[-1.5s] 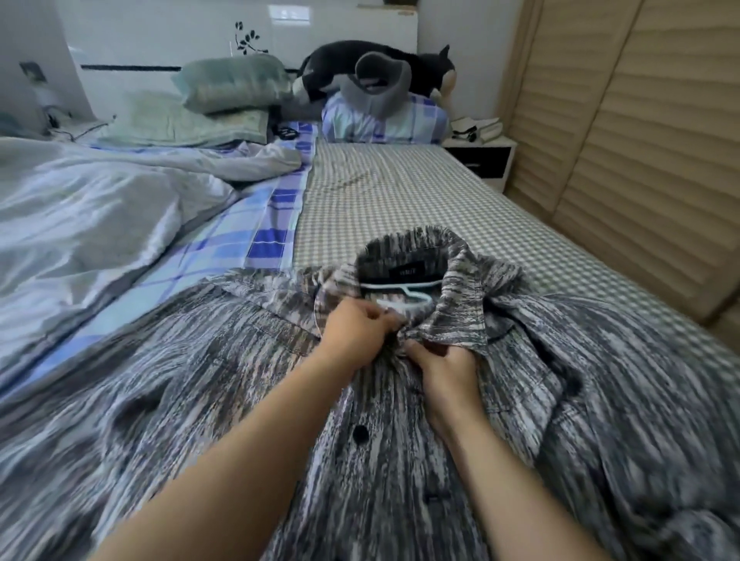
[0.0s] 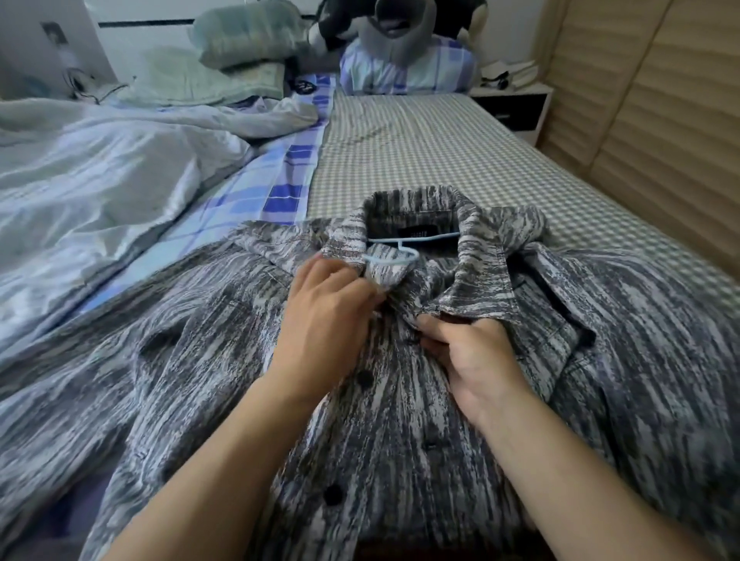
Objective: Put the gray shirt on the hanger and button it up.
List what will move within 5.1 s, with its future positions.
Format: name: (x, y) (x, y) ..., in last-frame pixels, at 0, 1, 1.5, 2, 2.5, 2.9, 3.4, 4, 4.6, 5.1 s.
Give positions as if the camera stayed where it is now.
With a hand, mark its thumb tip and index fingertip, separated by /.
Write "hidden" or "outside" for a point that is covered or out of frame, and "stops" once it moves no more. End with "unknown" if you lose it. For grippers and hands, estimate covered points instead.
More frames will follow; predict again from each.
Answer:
gray streaked button-up shirt: (387, 422) (372, 433) (380, 434) (381, 428) (377, 429) (379, 433) (378, 431) (381, 432) (383, 433) (376, 433)
left hand: (379, 287)/(373, 298) (374, 300)/(370, 317) (387, 315)/(380, 288) (382, 301)/(394, 300) (365, 306)/(350, 292) (363, 308)/(368, 299) (378, 313)/(375, 264) (367, 330)/(381, 249) (394, 326)/(379, 253) (377, 307)/(361, 249)
right hand: (399, 316)/(414, 318) (379, 338)/(362, 333) (403, 348)/(388, 307) (402, 337)/(394, 293) (403, 287)/(400, 265) (386, 305)/(387, 267) (392, 301)/(389, 277) (390, 301)/(391, 268) (400, 299)/(405, 296) (390, 300)/(399, 283)

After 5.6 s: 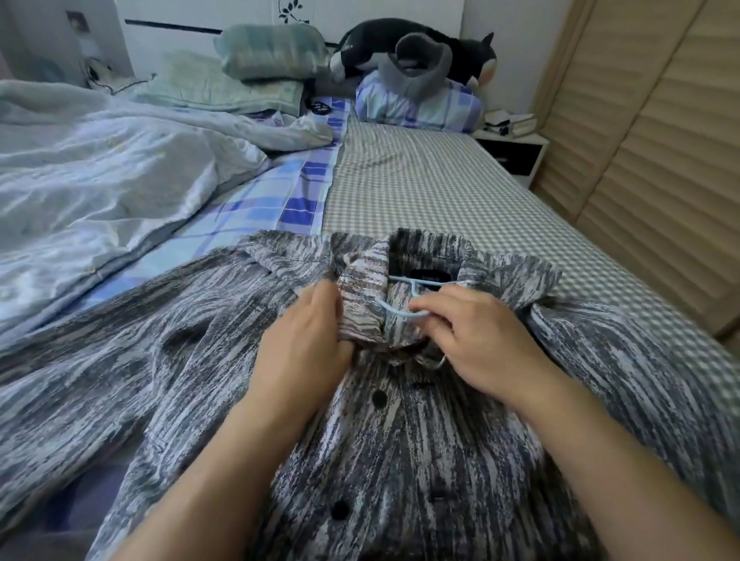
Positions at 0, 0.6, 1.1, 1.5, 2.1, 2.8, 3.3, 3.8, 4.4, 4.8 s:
gray streaked button-up shirt: (393, 440) (404, 392) (400, 390) (404, 414) (423, 424) (421, 335) (422, 325) (438, 361) (435, 376) (429, 360)
light blue plastic hanger: (414, 285) (436, 193) (418, 234) (418, 234) (420, 231) stops
left hand: (335, 327)/(339, 310) (382, 332)/(386, 260) (398, 371)/(373, 322) (351, 458)/(334, 444) (388, 299)/(382, 310) (414, 224)/(393, 239) (420, 266)/(413, 236) (433, 369)/(417, 320) (424, 296)/(433, 302) (427, 304)/(428, 295)
right hand: (415, 316)/(401, 302) (457, 149)/(488, 105) (419, 329)/(433, 302) (529, 366)/(516, 316) (515, 281)/(503, 296) (463, 225)/(468, 232) (426, 271)/(435, 244) (445, 329)/(467, 292) (430, 314)/(446, 291) (445, 300)/(458, 318)

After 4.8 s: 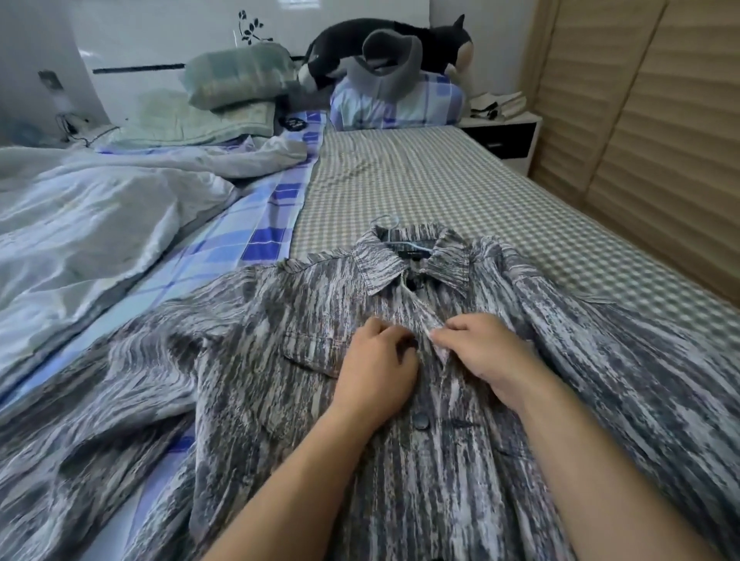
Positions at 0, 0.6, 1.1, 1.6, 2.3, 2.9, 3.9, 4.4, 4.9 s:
gray streaked button-up shirt: (420, 416) (426, 415) (422, 418) (426, 428) (424, 423) (419, 424) (420, 425) (427, 435) (435, 454)
left hand: (410, 345)/(412, 332) (408, 329)/(412, 331) (403, 342)/(408, 341) (411, 329)/(407, 348) (410, 336)/(402, 332) (417, 360)/(412, 360) (400, 354)/(392, 342) (395, 399)/(396, 421) outside/(443, 524)
right hand: (430, 338)/(449, 358) (415, 320)/(415, 328) (417, 325)/(419, 339) (423, 354)/(404, 346) (425, 340)/(421, 341) (417, 359)/(409, 359) (413, 332)/(421, 358) (455, 420)/(469, 426) (497, 420)/(482, 403)

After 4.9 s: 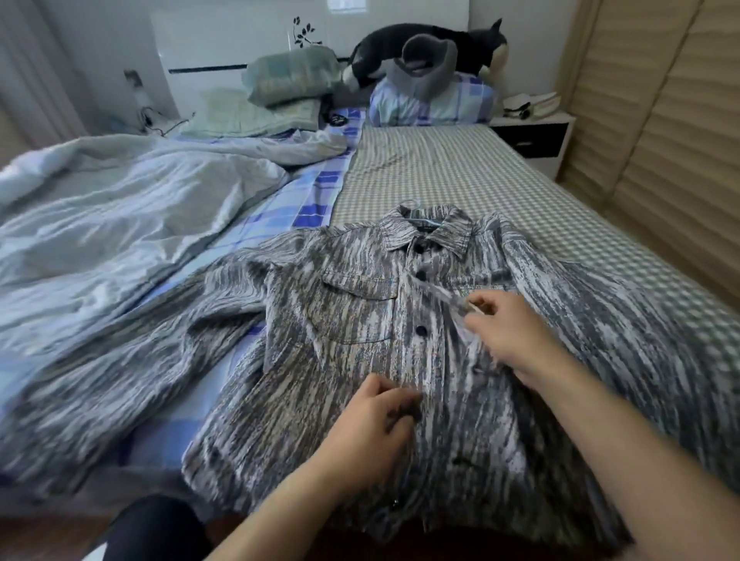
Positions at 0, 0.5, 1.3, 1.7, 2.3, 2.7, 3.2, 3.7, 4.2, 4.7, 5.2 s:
gray streaked button-up shirt: (421, 341) (418, 341) (420, 333) (415, 336) (410, 337) (414, 338) (416, 335) (415, 337) (406, 337) stops
left hand: (411, 414)/(423, 387) (418, 338)/(415, 334) (410, 333)/(416, 337) (410, 330)/(418, 333) (400, 323)/(389, 319) (408, 329)/(403, 320) (404, 325)/(403, 311) (407, 323)/(405, 316) (336, 311)/(328, 286) (333, 302)/(333, 295) (351, 287)/(348, 283)
right hand: (464, 321)/(456, 312) (438, 339)/(427, 320) (426, 332)/(432, 334) (407, 337)/(416, 335) (421, 335)/(421, 329) (416, 339)/(423, 335) (418, 313)/(424, 339) (412, 311)/(423, 333) (375, 294)/(375, 282) (363, 272)/(361, 282) (360, 262)/(371, 281)

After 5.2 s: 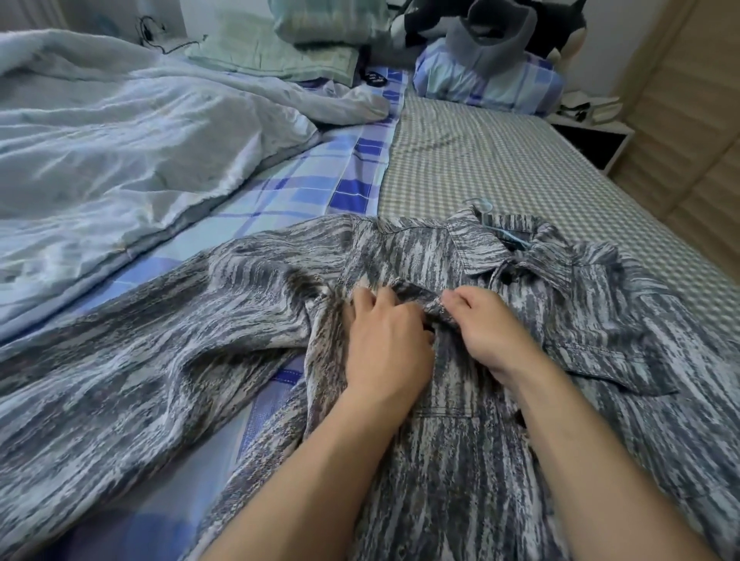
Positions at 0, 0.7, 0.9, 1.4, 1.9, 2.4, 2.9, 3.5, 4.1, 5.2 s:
left hand: (425, 322)/(417, 313) (421, 321)/(430, 328) (433, 324)/(439, 324) (429, 327)/(432, 324) (424, 312)/(429, 320) (415, 326)/(404, 318) (412, 316)/(411, 307) (407, 319)/(405, 313) (412, 323)/(389, 309) (389, 331)/(424, 323)
right hand: (441, 287)/(455, 319) (439, 307)/(439, 327) (441, 305)/(434, 315) (446, 313)/(439, 308) (445, 329)/(423, 315) (434, 322)/(434, 313) (424, 329)/(425, 332) (424, 331)/(428, 325) (437, 316)/(432, 298) (434, 343)/(414, 332)

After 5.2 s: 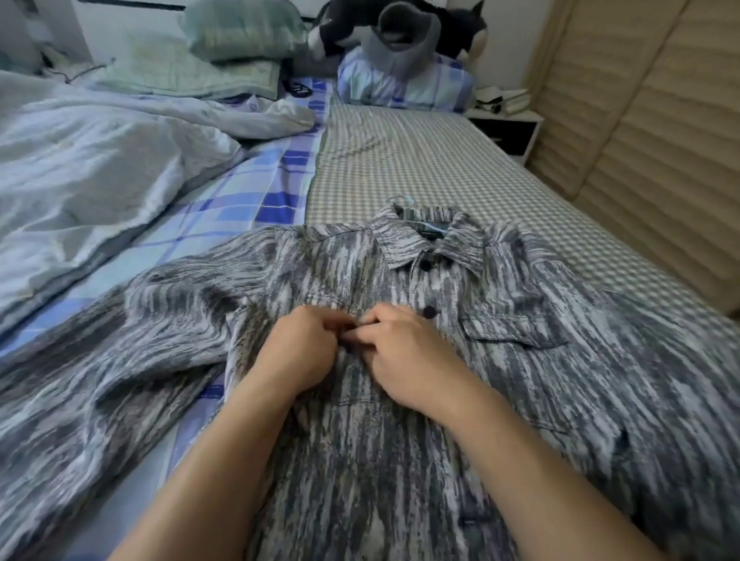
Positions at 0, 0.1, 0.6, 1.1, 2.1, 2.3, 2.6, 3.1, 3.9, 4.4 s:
gray streaked button-up shirt: (430, 393) (437, 402) (450, 407) (452, 400) (443, 392) (441, 391) (446, 390) (453, 397) stops
left hand: (324, 335)/(358, 322) (323, 330)/(357, 326) (476, 438)/(479, 388) (493, 429)/(494, 391) (556, 349)/(542, 341) (545, 346)/(533, 337) (542, 341)/(553, 349) (541, 364)/(540, 357) (531, 352)/(531, 350) (532, 340)/(541, 348)
right hand: (365, 340)/(348, 332) (400, 326)/(391, 305) (662, 419)/(635, 332) (710, 368)/(676, 316) (529, 314)/(547, 333) (522, 317)/(526, 324) (530, 307)/(526, 317) (538, 323)/(543, 342) (560, 352)/(541, 336) (559, 391)/(518, 374)

